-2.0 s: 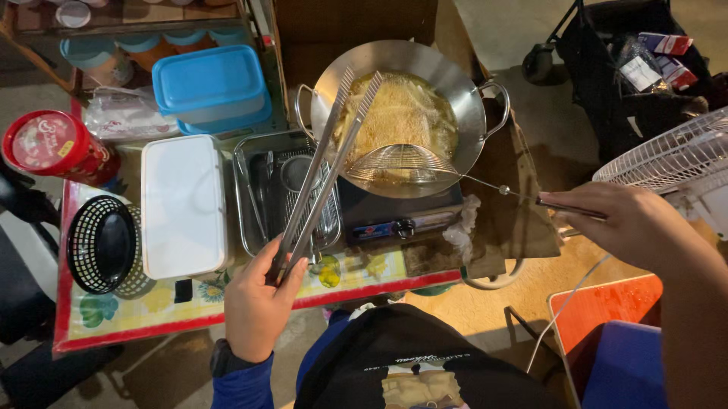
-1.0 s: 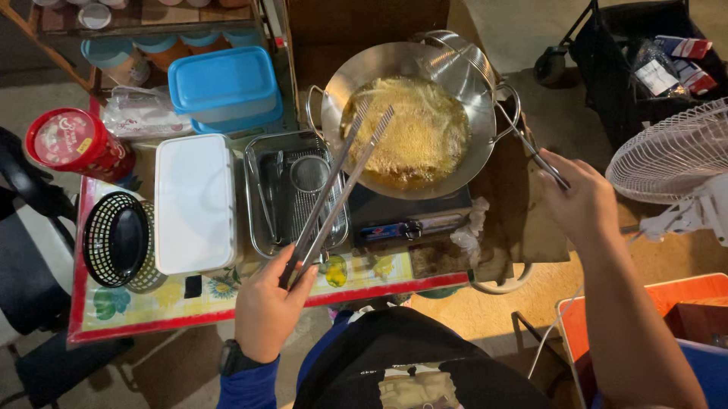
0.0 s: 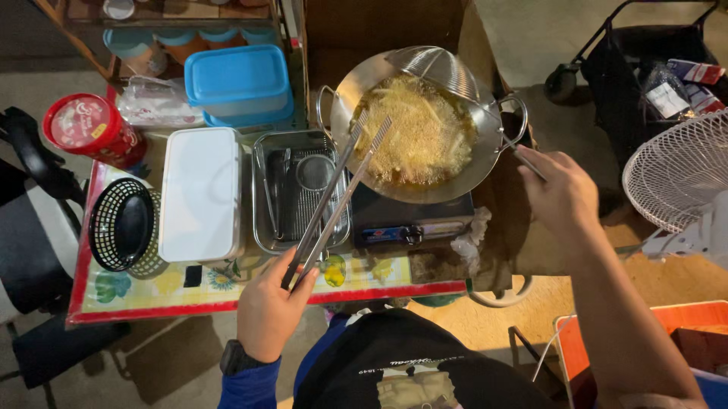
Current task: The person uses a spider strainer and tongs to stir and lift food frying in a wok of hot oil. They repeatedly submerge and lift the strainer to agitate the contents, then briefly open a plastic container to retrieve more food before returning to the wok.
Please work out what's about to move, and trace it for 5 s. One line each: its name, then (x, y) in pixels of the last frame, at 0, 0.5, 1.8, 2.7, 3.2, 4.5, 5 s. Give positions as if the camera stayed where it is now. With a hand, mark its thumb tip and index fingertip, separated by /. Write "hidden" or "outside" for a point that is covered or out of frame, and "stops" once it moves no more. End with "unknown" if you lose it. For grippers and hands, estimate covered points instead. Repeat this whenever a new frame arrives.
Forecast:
long metal tongs: (338, 200) (331, 199) (324, 191) (350, 186) (361, 192) hidden hidden
wire spider strainer: (449, 82) (442, 106) (422, 125) (436, 106) (422, 128) hidden hidden
left hand: (314, 273)/(296, 250) (309, 273)/(292, 249) (309, 270)/(294, 248) (342, 237)/(324, 229) (363, 212)/(346, 208) outside outside
right hand: (521, 168)/(520, 147) (521, 184)/(517, 163) (523, 183)/(512, 166) (497, 212)/(488, 186) (471, 232)/(470, 197) (168, 396)/(156, 394) (50, 407)/(33, 401)

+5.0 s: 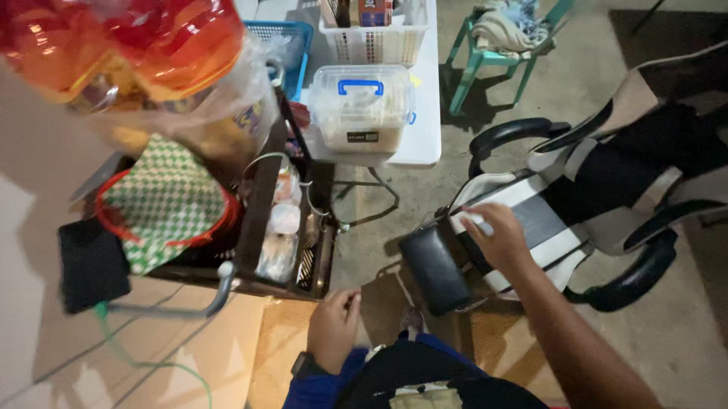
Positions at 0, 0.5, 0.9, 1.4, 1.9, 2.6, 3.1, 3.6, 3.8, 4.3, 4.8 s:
clear container lid with blue handle: (361, 94) (361, 94) (441, 55) (623, 15) (646, 103) (531, 111) (492, 112) (540, 90) stops
plastic bag of raw fries: hidden hidden hidden (421, 151) (394, 176) (401, 168) (364, 201) (357, 206) (389, 211) (521, 229) (593, 282)
left hand: (358, 296)/(357, 291) (354, 233)/(354, 226) (370, 204)/(373, 198) (441, 189)/(405, 140) (393, 180)/(379, 161) (382, 164)/(411, 156) (358, 199)/(371, 185) (358, 207)/(364, 189) (392, 213)/(396, 193) (524, 256)/(497, 209) (531, 234)/(539, 215)
right hand: (461, 220)/(466, 209) (435, 148)/(444, 130) (428, 140)/(432, 132) (594, 117)/(590, 115) (616, 174)/(611, 172) (459, 187)/(462, 179) (423, 183)/(423, 177) (429, 179)/(431, 152) (457, 201)/(458, 174) (506, 262)/(515, 219) (634, 277)/(576, 253)

